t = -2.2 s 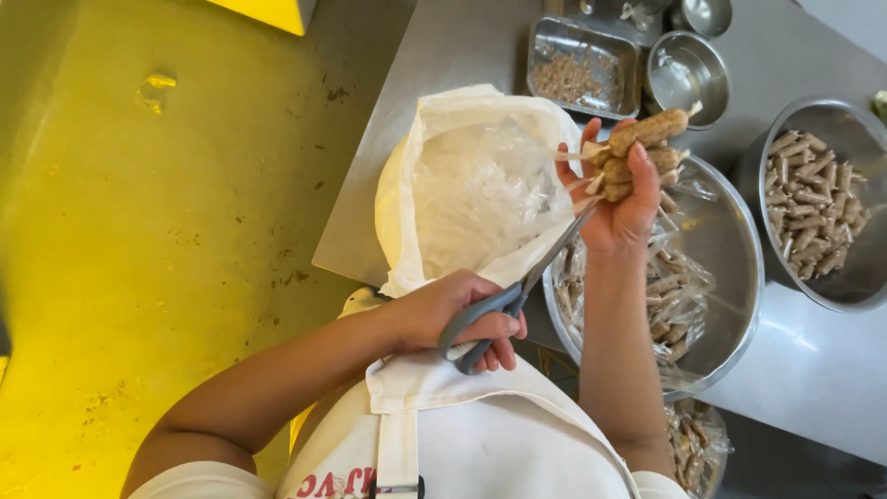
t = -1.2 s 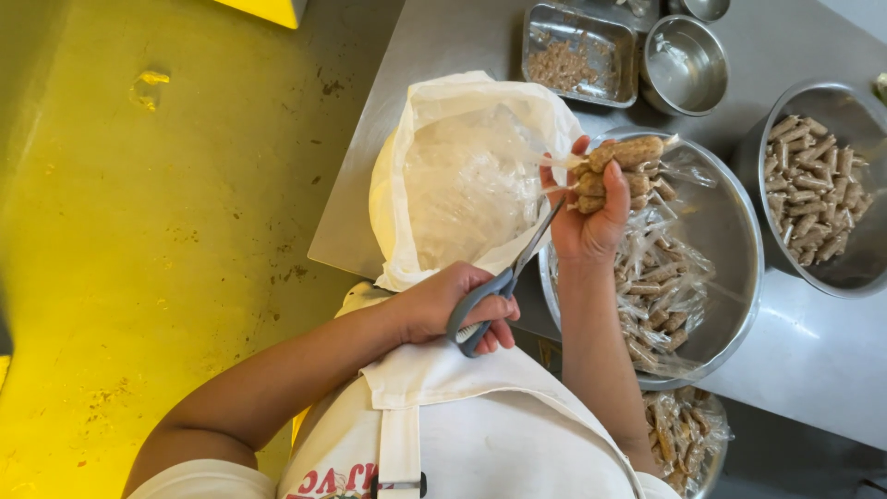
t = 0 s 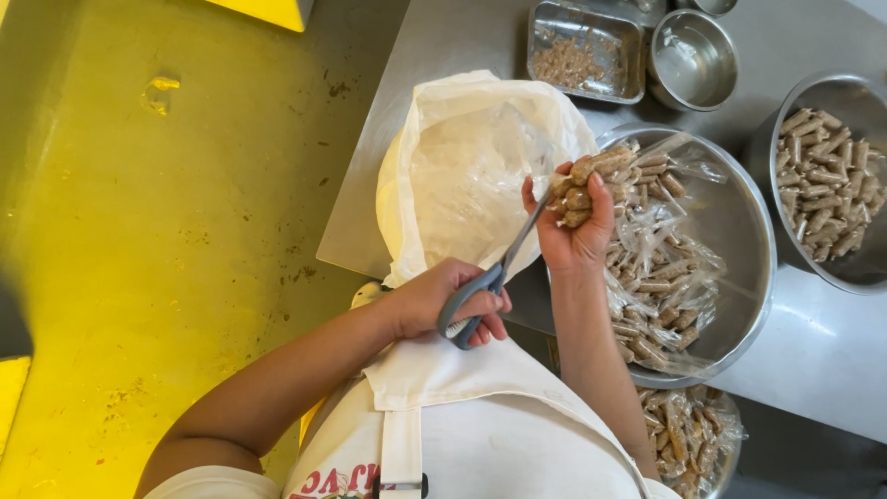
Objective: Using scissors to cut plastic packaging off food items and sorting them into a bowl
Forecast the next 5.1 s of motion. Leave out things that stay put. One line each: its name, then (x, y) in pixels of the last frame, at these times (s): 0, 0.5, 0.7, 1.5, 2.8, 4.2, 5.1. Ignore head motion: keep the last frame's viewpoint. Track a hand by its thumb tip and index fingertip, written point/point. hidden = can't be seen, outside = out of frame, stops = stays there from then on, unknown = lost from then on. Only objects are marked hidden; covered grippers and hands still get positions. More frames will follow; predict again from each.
gray-handled scissors: (495, 273) (473, 260) (434, 210) (402, 123) (493, 136) (508, 167) (503, 163)
bunch of plastic-wrapped sausages: (589, 184) (707, 197) outside hidden hidden hidden hidden
left hand: (505, 300)/(502, 305) (486, 281)/(482, 294) (446, 243)/(445, 231) (414, 157)/(398, 123) (504, 154)/(502, 121) (513, 186)/(512, 150) (504, 178)/(505, 145)
right hand: (592, 177)/(587, 166) (694, 177)/(709, 184) outside (440, 208)/(446, 175) (698, 274)/(701, 272) (616, 182)/(615, 166) (695, 205)/(712, 200)

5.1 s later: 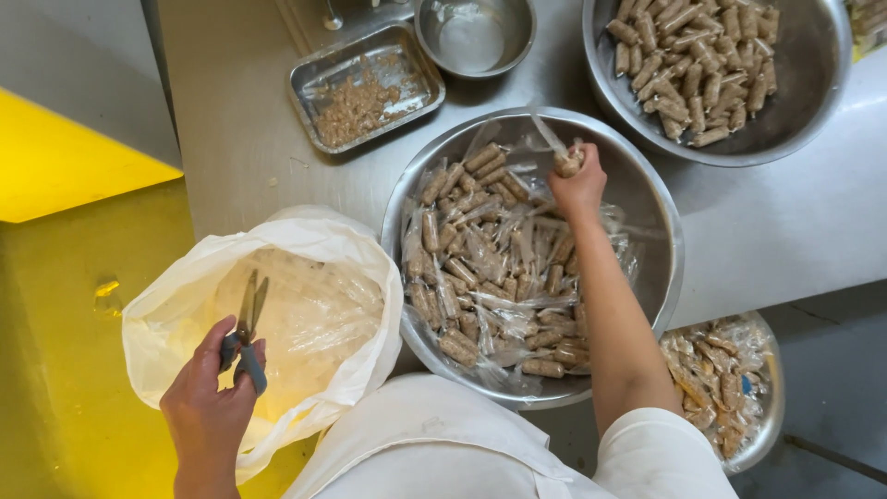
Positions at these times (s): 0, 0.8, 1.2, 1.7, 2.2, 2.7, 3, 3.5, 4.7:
gray-handled scissors: (245, 337) (259, 340) (289, 338) (291, 360) (288, 416) (286, 434) (378, 389) (286, 437) (269, 451)
bunch of plastic-wrapped sausages: (568, 161) (523, 180) (476, 179) (489, 187) (592, 194) (515, 198) (468, 230) (373, 309) (322, 348)
left hand: (261, 344)/(231, 324) (264, 347)/(242, 326) (288, 348)/(273, 323) (259, 386)/(272, 349) (266, 428)/(265, 396) (269, 454)/(267, 418) (347, 416)/(348, 375) (289, 484)/(281, 430) (274, 498)/(275, 474)
right hand: (551, 173)/(565, 157) (508, 200)/(523, 177) (475, 194)/(474, 157) (496, 200)/(499, 181) (563, 214)/(578, 177) (511, 215)/(522, 185) (455, 268)/(454, 225) (371, 353)/(351, 297) (337, 400)/(316, 353)

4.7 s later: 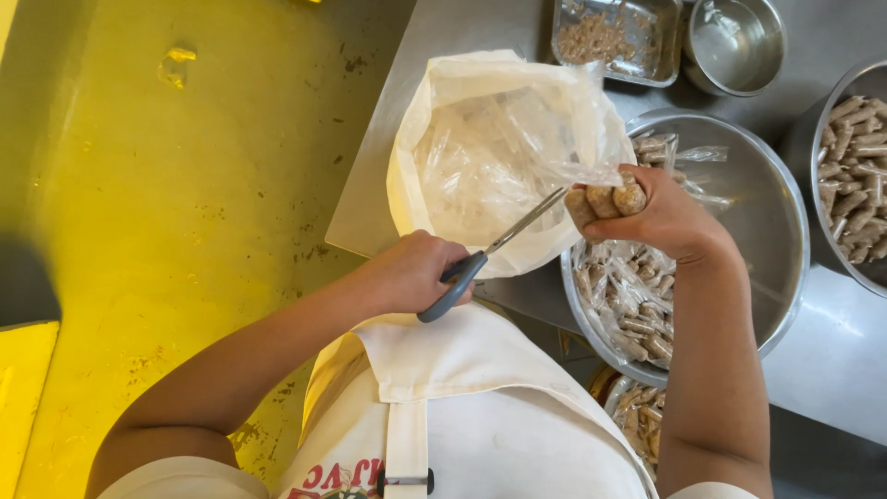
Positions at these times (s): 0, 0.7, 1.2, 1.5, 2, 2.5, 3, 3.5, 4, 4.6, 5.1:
gray-handled scissors: (480, 258) (467, 252) (472, 249) (473, 253) (464, 245) (528, 272) (523, 267) (517, 257) (509, 259) (509, 254) (501, 251)
bunch of plastic-wrapped sausages: (606, 200) (587, 190) (563, 187) (552, 194) (536, 209) (644, 134) (632, 151) (626, 161) (607, 168) (594, 176) (592, 166)
left hand: (471, 297)/(463, 282) (458, 290)/(451, 280) (457, 286)/(454, 283) (463, 288)/(457, 277) (453, 278)/(452, 277) (529, 307)/(528, 322) (527, 296)/(524, 309) (528, 288)/(528, 304) (515, 291)/(515, 299) (517, 289)/(518, 291) (511, 281)/(511, 289)
right hand: (581, 249)/(589, 201) (568, 228)/(577, 186) (563, 208)/(564, 170) (569, 202)/(560, 165) (561, 198)/(540, 176) (652, 124)/(640, 102) (624, 142)/(627, 117) (619, 152)/(629, 135) (629, 157)/(618, 143) (619, 162)/(605, 154) (614, 152)/(605, 143)

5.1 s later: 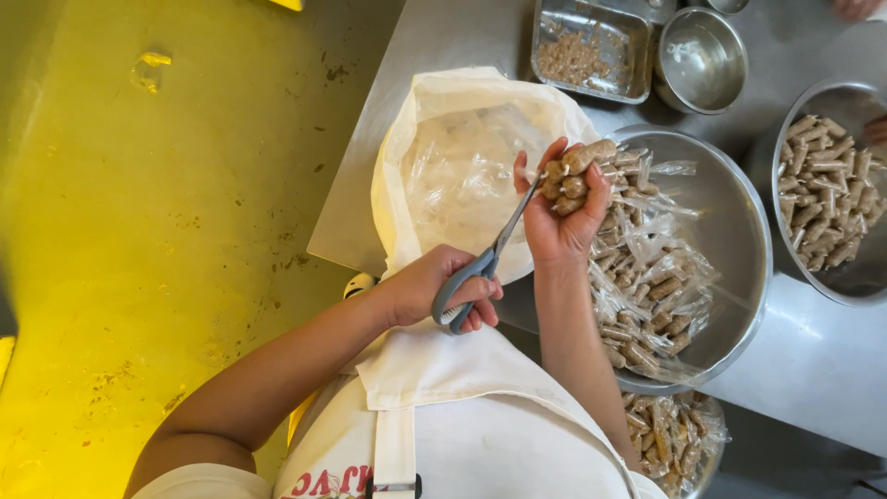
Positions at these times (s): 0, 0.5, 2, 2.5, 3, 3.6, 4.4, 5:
gray-handled scissors: (486, 259) (492, 271) (525, 244) (530, 246) (549, 248) (543, 255) (557, 271) (561, 269)
bunch of plastic-wrapped sausages: (572, 177) (590, 171) (670, 237) hidden hidden hidden hidden hidden
bunch of plastic-wrapped sausages: hidden hidden hidden hidden hidden hidden (608, 236) (814, 271)
left hand: (496, 289)/(496, 297) (496, 302)/(497, 312) (533, 266)/(533, 277) (542, 269)/(541, 274) (559, 274)/(556, 276) (556, 278)/(552, 280) (568, 298)/(563, 296) (571, 296)/(565, 298)
right hand: (593, 165)/(584, 155) (609, 163)/(602, 152) (693, 222)/(683, 225) unknown

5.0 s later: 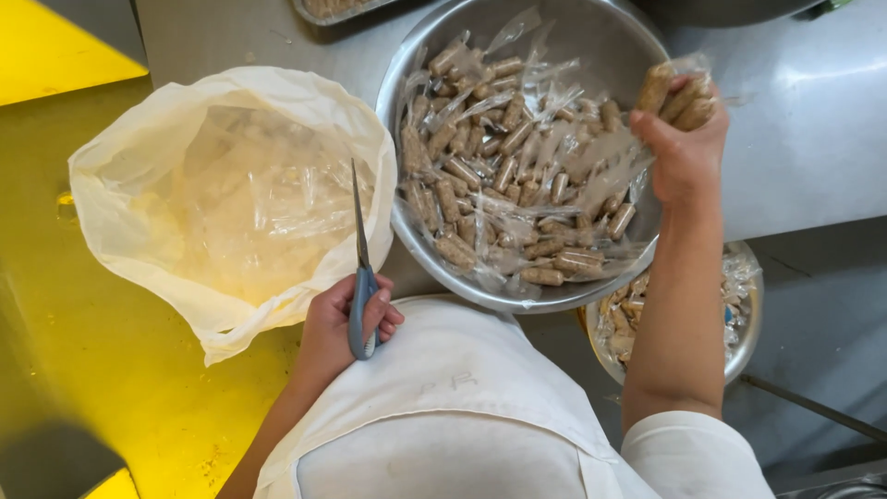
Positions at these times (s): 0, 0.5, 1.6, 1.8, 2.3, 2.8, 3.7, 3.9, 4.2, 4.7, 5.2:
gray-handled scissors: (364, 269) (386, 256) (359, 245) (353, 273) (284, 294) (266, 309) (228, 346) (237, 330) (236, 328) (255, 324) (246, 321)
bunch of plastic-wrapped sausages: (676, 97) (630, 92) (615, 116) (580, 86) (346, 185) (312, 185) (314, 168) (298, 179) (292, 191) (279, 214) (269, 236)
left hand: (385, 293)/(391, 294) (407, 279)/(413, 279) (382, 271)/(386, 268) (372, 305)/(372, 282) (279, 336)/(269, 330) (272, 348)/(264, 344) (231, 384)/(249, 378) (246, 376)/(262, 371) (246, 370)/(259, 370) (263, 377)/(276, 365) (256, 371)/(272, 356)
right hand: (633, 116)/(673, 92) (600, 113)/(621, 93) (590, 128)/(605, 114) (545, 101)/(565, 72) (355, 230)/(323, 168) (330, 209)/(296, 162) (329, 192)/(301, 138) (315, 201)/(281, 143) (308, 212)/(265, 153) (299, 216)/(243, 175) (295, 236)/(224, 194)

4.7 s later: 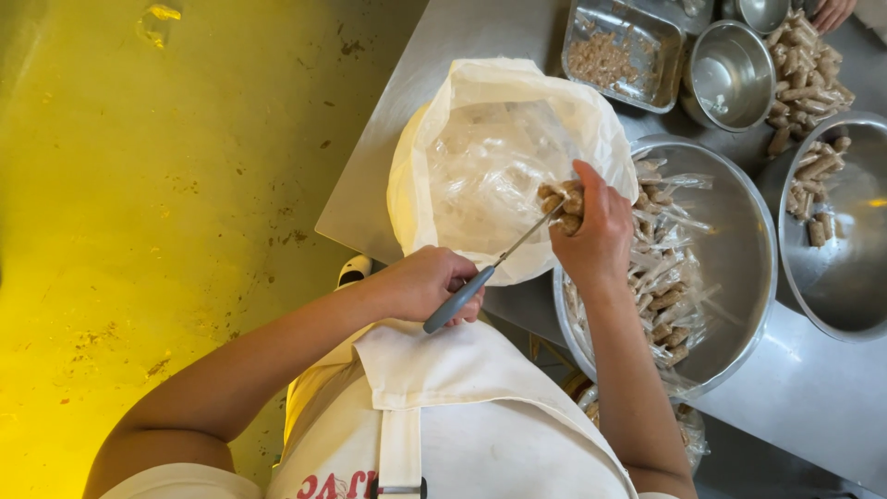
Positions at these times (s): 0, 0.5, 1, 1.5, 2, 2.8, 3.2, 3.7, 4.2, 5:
gray-handled scissors: (489, 269) (487, 262) (477, 264) (509, 274) (523, 275) (523, 280) (523, 284) (513, 267) stops
bunch of plastic-wrapped sausages: (561, 204) (549, 215) (562, 210) (636, 179) (644, 171) (643, 181) (634, 186) (618, 190) (610, 191) (609, 205)
left hand: (474, 313)/(475, 309) (477, 306)/(479, 300) (466, 303)/(459, 300) (505, 311)/(506, 316) (526, 308)/(523, 322) (524, 311)/(522, 322) (525, 316)/(523, 327) (513, 304)/(510, 306) (505, 308)/(504, 309) (513, 292)/(510, 302)
right hand: (564, 213)/(577, 166) (557, 226)/(562, 170) (566, 227)/(568, 181) (623, 176)/(634, 153) (656, 160)/(652, 139) (653, 169)/(653, 151) (638, 173)/(644, 164) (616, 176)/(630, 171) (595, 178)/(618, 172) (603, 193)/(619, 193)

